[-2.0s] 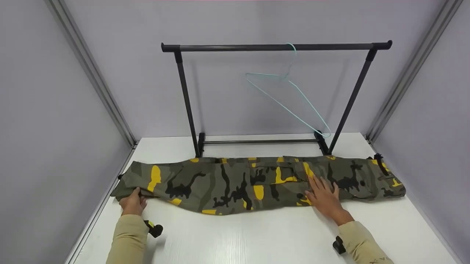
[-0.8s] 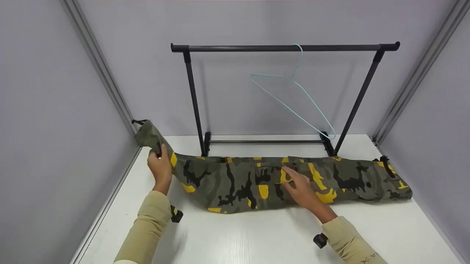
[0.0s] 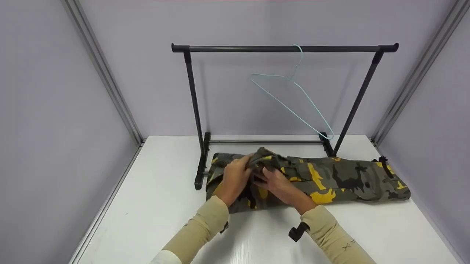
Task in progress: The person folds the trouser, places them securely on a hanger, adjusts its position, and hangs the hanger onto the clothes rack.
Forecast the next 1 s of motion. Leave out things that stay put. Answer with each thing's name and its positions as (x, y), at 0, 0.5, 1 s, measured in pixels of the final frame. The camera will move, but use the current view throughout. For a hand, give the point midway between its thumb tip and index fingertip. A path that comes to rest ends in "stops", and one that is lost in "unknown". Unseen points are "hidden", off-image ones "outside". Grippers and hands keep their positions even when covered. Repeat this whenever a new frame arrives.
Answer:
left hand: (251, 160) (270, 172) (241, 178)
right hand: (259, 164) (277, 160) (285, 158)

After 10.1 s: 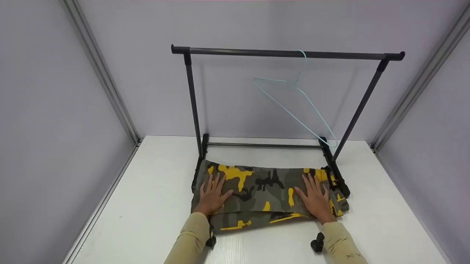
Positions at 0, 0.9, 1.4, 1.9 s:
right hand: (299, 183) (342, 153) (324, 134) (318, 138)

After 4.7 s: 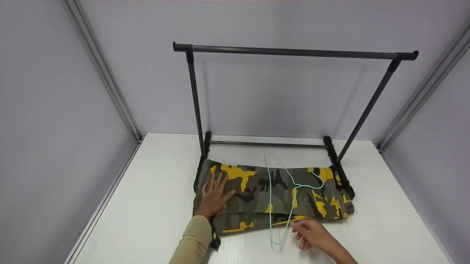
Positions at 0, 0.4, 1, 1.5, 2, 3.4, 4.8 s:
camouflage trousers with yellow patches: (272, 196) (272, 196) (272, 196) (272, 196) (272, 196) (282, 195) (292, 195)
right hand: (291, 225) (296, 187) (285, 187) (283, 190) unknown

